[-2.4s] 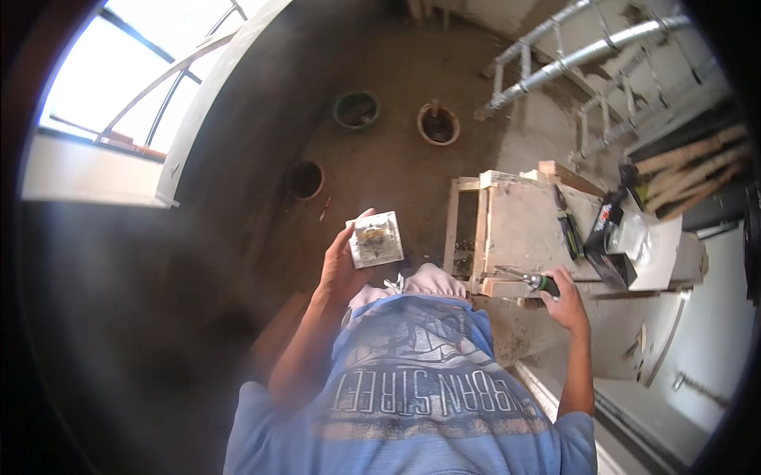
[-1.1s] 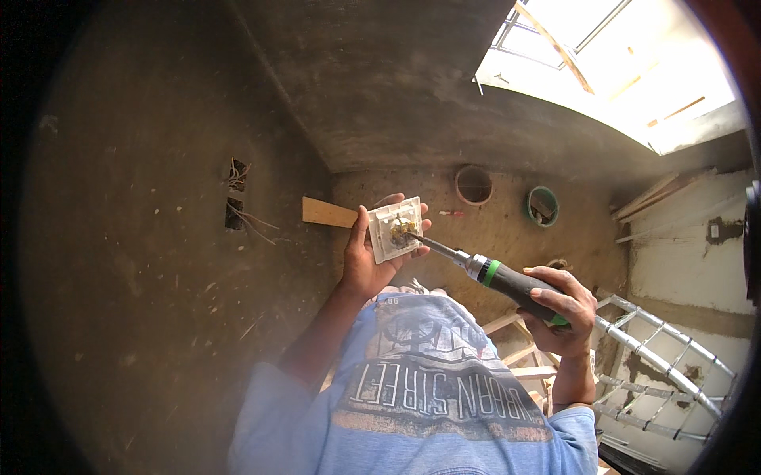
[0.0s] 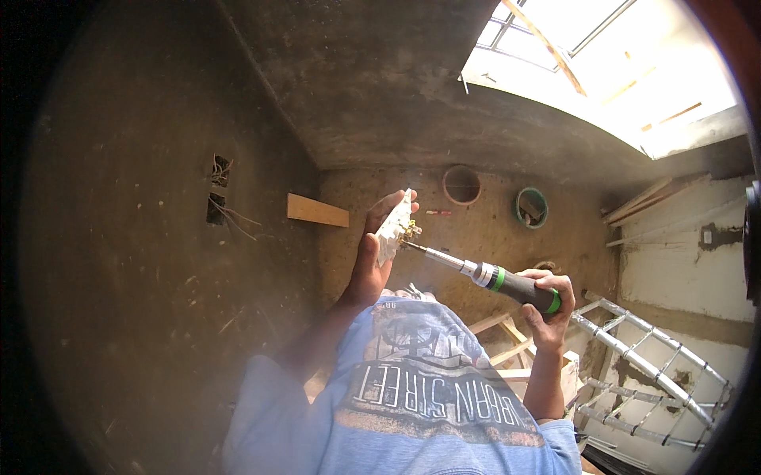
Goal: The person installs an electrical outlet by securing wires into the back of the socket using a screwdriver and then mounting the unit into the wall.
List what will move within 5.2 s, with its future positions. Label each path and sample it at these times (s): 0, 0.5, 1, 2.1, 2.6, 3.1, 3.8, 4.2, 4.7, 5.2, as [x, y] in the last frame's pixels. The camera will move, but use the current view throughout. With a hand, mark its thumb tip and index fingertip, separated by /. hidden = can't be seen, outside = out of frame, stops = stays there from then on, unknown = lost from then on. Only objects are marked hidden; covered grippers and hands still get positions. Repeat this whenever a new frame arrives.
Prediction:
white square electrical socket: [396, 227] [399, 222] [376, 202] [361, 214] [362, 241] [355, 238] stops
green and black screwdriver: [490, 277] [564, 302] hidden hidden hidden hidden hidden hidden hidden hidden
blue electrical wire: [219, 172] [219, 172] [219, 172] [219, 172] [219, 172] [293, 167] [291, 164] [283, 162] [284, 160] [289, 176]
pale electrical wires: [224, 166] [224, 166] [224, 166] [224, 166] [224, 166] [296, 156] [296, 143] [289, 129] [287, 109] [279, 94]
left hand: [367, 235]/[402, 193] [356, 207]/[399, 188] [333, 196]/[362, 180] [326, 228]/[342, 208] [335, 253]/[344, 237] [329, 249]/[341, 230] stops
right hand: [522, 309]/[538, 282] [606, 280]/[590, 262] [499, 345]/[490, 338] [479, 232]/[469, 230] [355, 161]/[341, 147] [308, 150]/[302, 142] [309, 151]/[308, 146] [300, 146]/[299, 142] [290, 125]/[309, 161] [306, 175]/[290, 186]

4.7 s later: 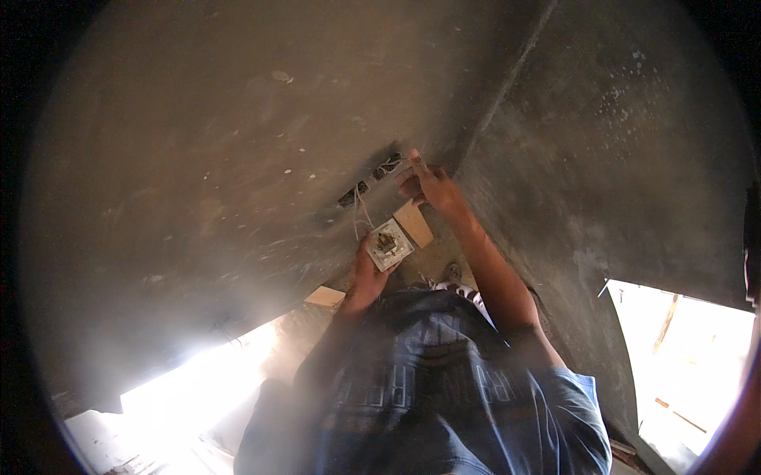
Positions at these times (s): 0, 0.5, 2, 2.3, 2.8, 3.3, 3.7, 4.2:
white square electrical socket: [388, 245] [387, 243] [396, 235] [389, 231] stops
blue electrical wire: [390, 169] [384, 178] [390, 191] [373, 199] [376, 199] [378, 192] [381, 192] [378, 185]
left hand: [368, 233]/[383, 231] [366, 231]/[386, 230] [400, 243]/[394, 227] [395, 235]/[384, 226] [394, 230]/[385, 220] [394, 231]/[384, 220] stops
right hand: [410, 155]/[403, 181] [392, 189]/[380, 183] [390, 202]/[388, 202] [375, 213]/[376, 213] [379, 210]/[383, 210] [378, 206]/[382, 202] [410, 165]/[402, 180] [379, 195]/[383, 200]

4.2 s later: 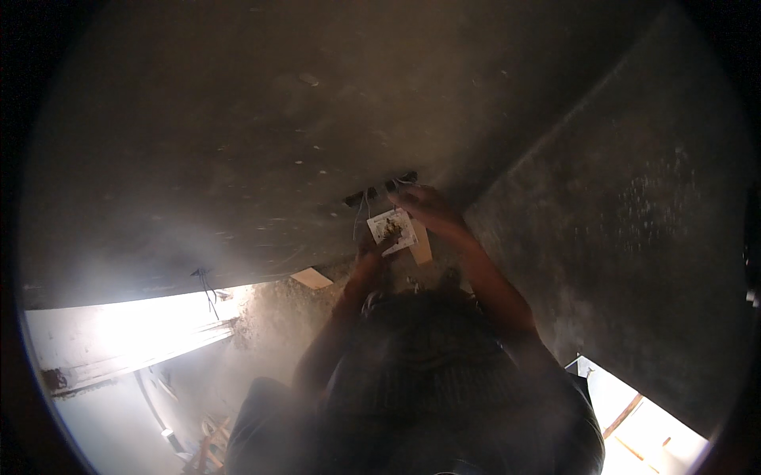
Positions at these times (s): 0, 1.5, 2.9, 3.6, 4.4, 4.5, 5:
white square electrical socket: [392, 232] [401, 250] [430, 251] [417, 245] [397, 253] [393, 250] [398, 234]
blue electrical wire: [395, 190] [395, 197] [395, 197] [395, 197] [395, 197] [395, 206] [391, 201]
left hand: [395, 239]/[388, 223] [407, 258]/[408, 245] [405, 249]/[432, 261] [389, 248]/[425, 259] [383, 247]/[409, 243] [379, 244]/[404, 239] [384, 228]/[404, 223]
right hand: [394, 199]/[398, 203] [422, 222]/[418, 204] [451, 244]/[447, 241] [435, 238]/[431, 237] [423, 215]/[419, 210] [406, 197]/[404, 202] [398, 202]/[406, 206]

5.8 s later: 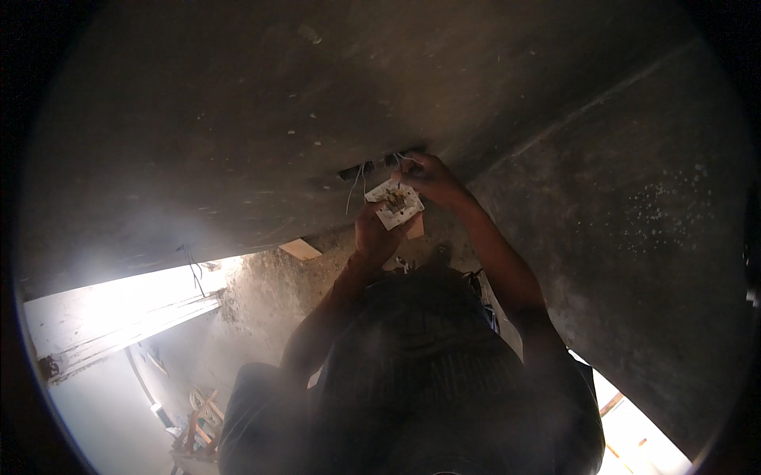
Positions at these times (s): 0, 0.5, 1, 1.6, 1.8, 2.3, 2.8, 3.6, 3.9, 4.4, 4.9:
white square electrical socket: [395, 203] [398, 202] [395, 203] [391, 189] [375, 201] [396, 199] [401, 201] stops
green and black screwdriver: hidden hidden hidden hidden hidden hidden [524, 291] [485, 230] [458, 208] [440, 204] [438, 206]
left hand: [389, 204]/[401, 191] [420, 215]/[401, 195] [382, 191]/[399, 192] [383, 170]/[392, 175] [371, 183]/[378, 185] [387, 183]/[393, 184] [387, 192]/[401, 189] [391, 189]/[408, 186] [397, 188]/[410, 188] [395, 188]/[409, 185] [408, 217]/[402, 183]
right hand: [395, 177]/[403, 174] [432, 181]/[432, 180] [477, 293]/[479, 293] [467, 282]/[472, 275] [467, 285]/[467, 281] [468, 286]/[468, 280] [554, 279]/[546, 275] [516, 279]/[508, 242] [489, 247]/[488, 209] [467, 239]/[467, 202] [465, 240]/[465, 205]

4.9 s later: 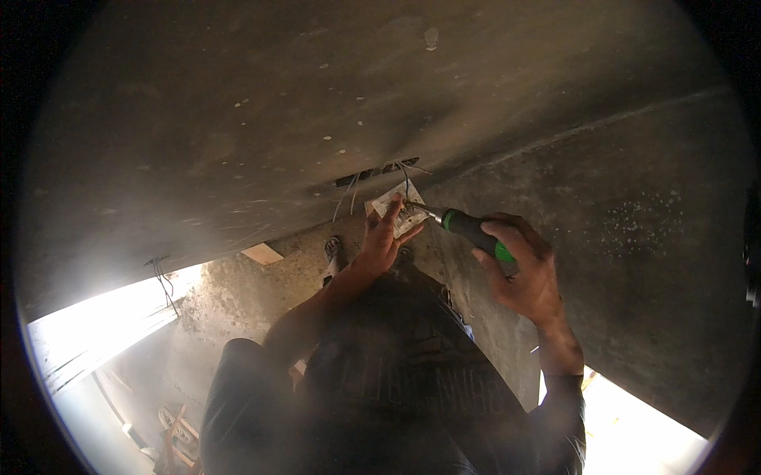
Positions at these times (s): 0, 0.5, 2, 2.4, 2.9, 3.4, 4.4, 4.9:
left hand: [404, 227]/[400, 194] [393, 202]/[400, 197] [385, 199]/[392, 197] [399, 213]/[386, 194] [383, 196]/[391, 195] [402, 212]/[385, 193] [404, 226]/[393, 198] [407, 234]/[389, 194]
right hand: [482, 253]/[489, 225] [485, 251]/[502, 222] [441, 322]/[443, 322] [404, 198]/[401, 183] [377, 184]/[377, 170] [402, 176]/[389, 172] [396, 177]/[387, 176] [410, 184]/[402, 184]

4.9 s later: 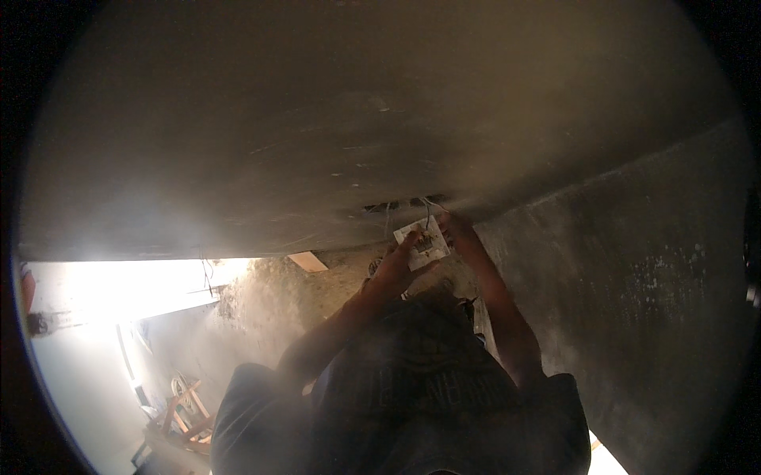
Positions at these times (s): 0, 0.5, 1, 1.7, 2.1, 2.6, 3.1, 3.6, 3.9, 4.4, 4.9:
white square electrical socket: [422, 242] [432, 238] [444, 234] [446, 226] [446, 227] [440, 232] stops
pale electrical wires: [435, 204] [435, 204] [425, 199] [419, 198] [419, 196] [420, 202] stops
left hand: [431, 267]/[418, 225] [417, 238]/[420, 225] [431, 212]/[427, 207] [408, 204]/[409, 197] [427, 213]/[428, 204] [415, 213]/[422, 212] [416, 221]/[413, 208] [398, 216]/[420, 206] [398, 213]/[417, 204] [388, 215]/[416, 211] [396, 219]/[416, 213]
right hand: [442, 218]/[438, 217] [430, 239]/[440, 223] [439, 232]/[450, 216] [443, 223]/[448, 206] [446, 224]/[448, 204] [445, 230]/[446, 210] [447, 231]/[445, 213] [445, 230]/[443, 213] stops

